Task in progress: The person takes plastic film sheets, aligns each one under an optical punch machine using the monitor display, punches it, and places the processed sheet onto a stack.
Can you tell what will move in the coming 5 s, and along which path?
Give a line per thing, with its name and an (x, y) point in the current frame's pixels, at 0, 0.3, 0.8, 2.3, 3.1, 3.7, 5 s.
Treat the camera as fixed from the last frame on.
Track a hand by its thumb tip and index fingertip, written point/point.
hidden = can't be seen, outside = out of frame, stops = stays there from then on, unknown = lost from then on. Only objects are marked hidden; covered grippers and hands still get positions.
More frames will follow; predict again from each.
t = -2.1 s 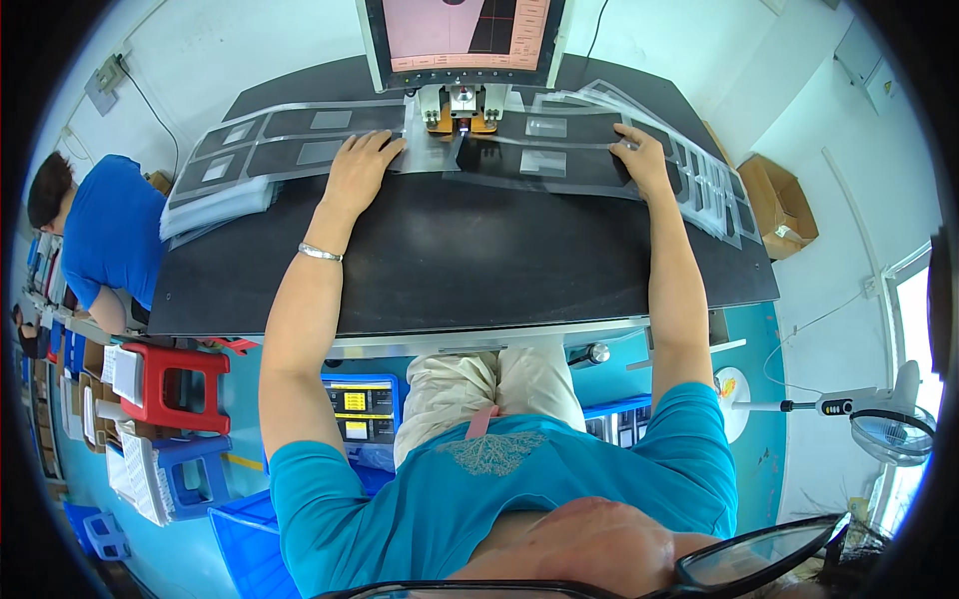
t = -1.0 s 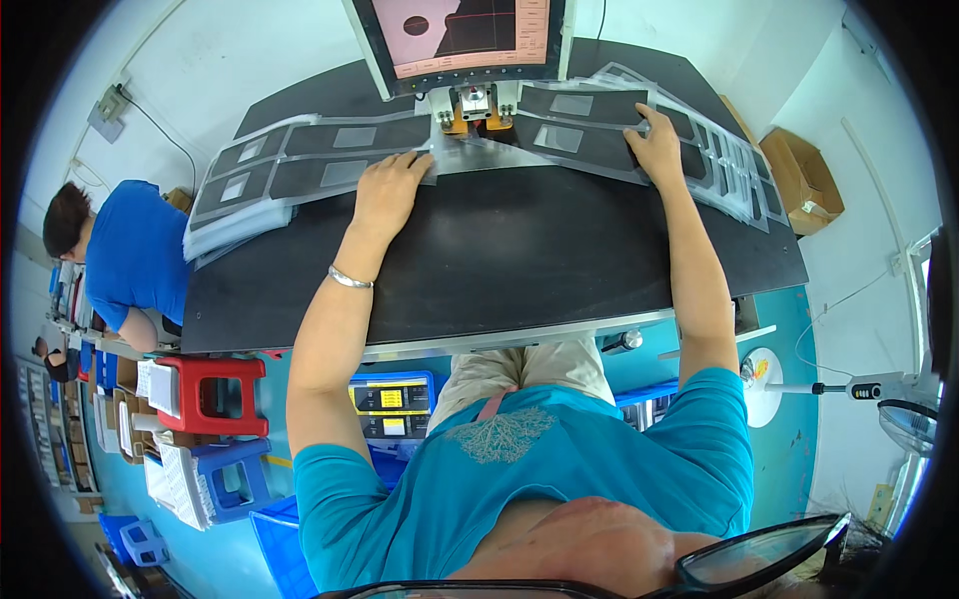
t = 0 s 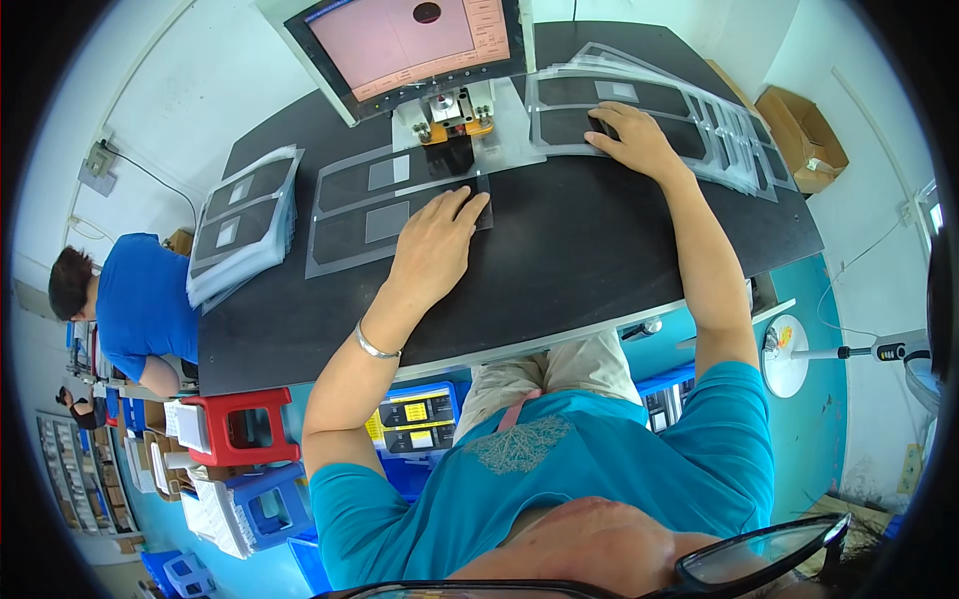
black-printed clear film sheet: (391, 198) (385, 179) (384, 175) (373, 157) (372, 158) (372, 158) (538, 185)
left hand: (461, 226)/(480, 193) (472, 189)/(475, 165) (456, 196)/(459, 164) (428, 167)/(443, 145) (434, 165)/(442, 150) (429, 170)/(440, 152) (511, 235)/(499, 197)
right hand: (592, 134)/(595, 110) (591, 133)/(595, 110) (591, 133)/(595, 110) (592, 132)/(596, 109) (585, 132)/(586, 114) (559, 137)/(553, 131) (619, 133)/(602, 118)

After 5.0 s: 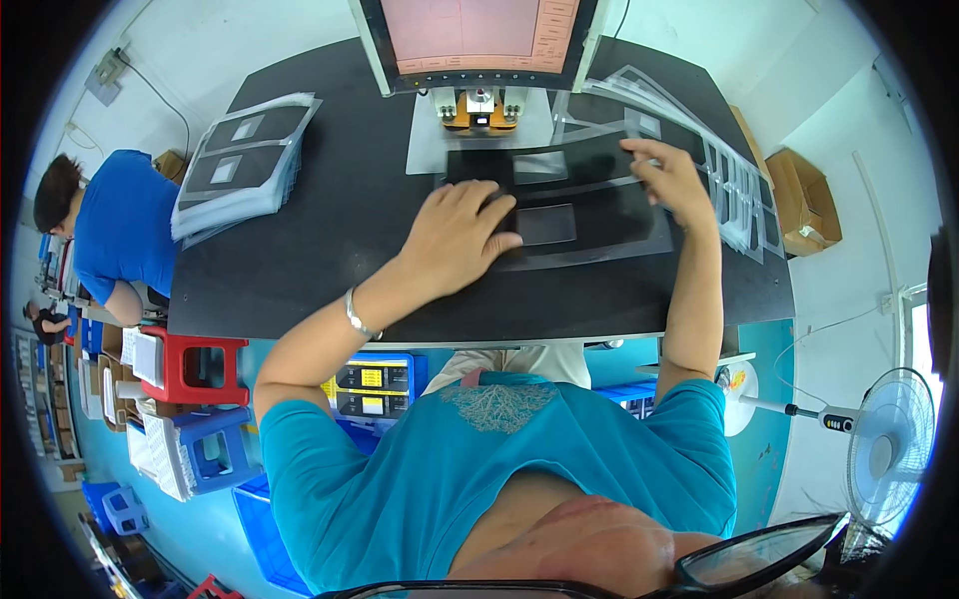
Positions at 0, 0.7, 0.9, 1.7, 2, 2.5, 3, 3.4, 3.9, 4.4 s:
black-printed clear film sheet: (547, 195) (568, 175) (563, 172) (569, 149) (569, 153) (567, 152) (566, 152) (578, 130) (579, 126) (615, 135)
black-printed clear film sheet: (238, 148) (238, 148) (238, 148) (242, 146) (252, 140) (319, 134) (319, 135) (322, 136) (325, 136) (366, 150)
left hand: (512, 237)/(509, 198) (502, 214)/(499, 179) (498, 215)/(495, 181) (277, 155)/(267, 144) (281, 144)/(277, 128) (372, 162)/(389, 140) (368, 163)/(388, 140) (369, 167)/(391, 144) (373, 168)/(393, 146) (423, 191)/(446, 169)
right hand: (636, 166)/(623, 147) (651, 163)/(644, 144) (647, 158)/(642, 140) (645, 149)/(652, 127) (645, 152)/(651, 131) (644, 153)/(648, 132) (636, 156)/(637, 137) (642, 138)/(653, 118) (642, 138)/(655, 118) (677, 156)/(692, 132)

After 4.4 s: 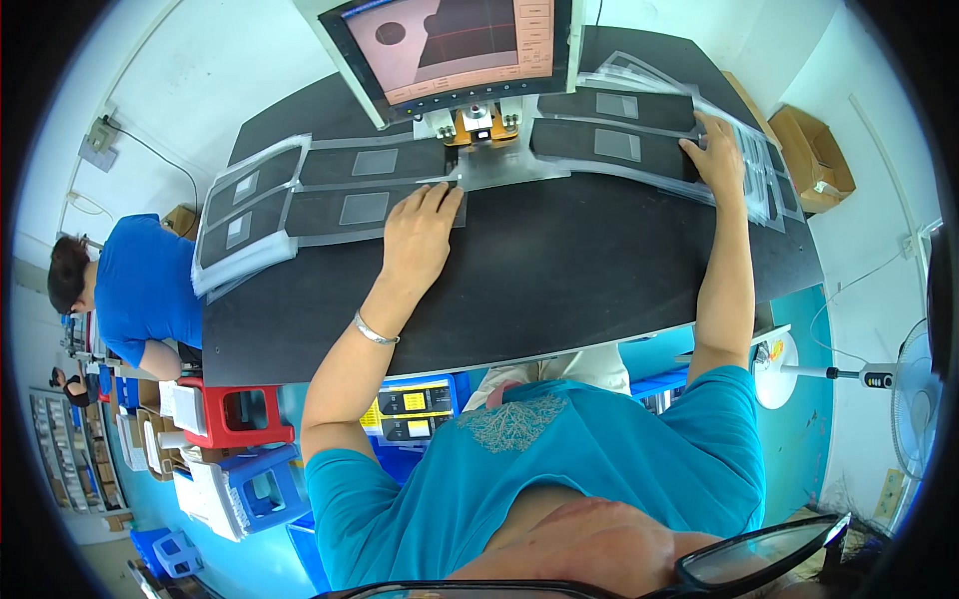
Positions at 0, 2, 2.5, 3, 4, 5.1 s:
black-printed clear film sheet: (372, 184) (404, 170) (404, 169) (393, 152) (520, 199) (578, 167)
left hand: (437, 215)/(455, 189) (486, 200)/(492, 169) (447, 208)/(463, 189) (437, 174)/(458, 151) (545, 259)/(547, 227) (528, 251)/(522, 215)
right hand: (682, 136)/(693, 110) (605, 153)/(607, 130) (606, 155)/(609, 131) (605, 154)/(608, 130) (612, 164)/(604, 143) (665, 151)/(659, 139)

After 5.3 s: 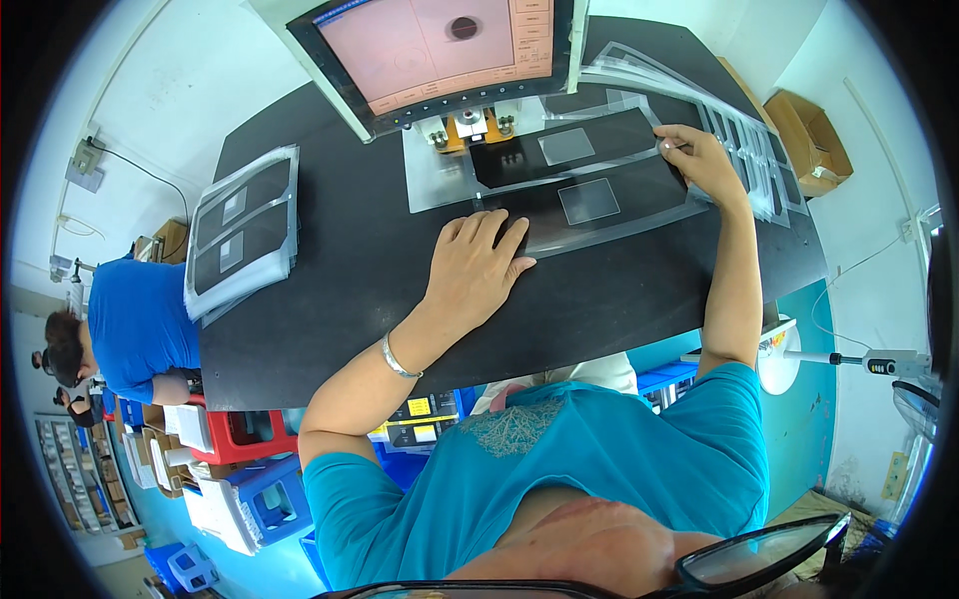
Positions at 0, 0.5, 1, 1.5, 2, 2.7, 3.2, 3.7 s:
black-printed clear film sheet: (577, 172) (577, 171) (573, 145) (573, 142) (579, 117) (578, 115) (658, 136) (911, 331)
left hand: (529, 261)/(522, 223) (536, 261)/(529, 225) (530, 242)/(519, 197) (534, 251)/(535, 211) (545, 279)/(555, 259) (540, 277)/(550, 256) (557, 269)/(571, 251) unknown
right hand: (666, 147)/(658, 134) (663, 145)/(656, 127) (660, 133)/(658, 110) (655, 130)/(653, 114) (646, 126)/(651, 99) (647, 123)/(652, 96) (730, 120)/(740, 95) outside/(829, 590)

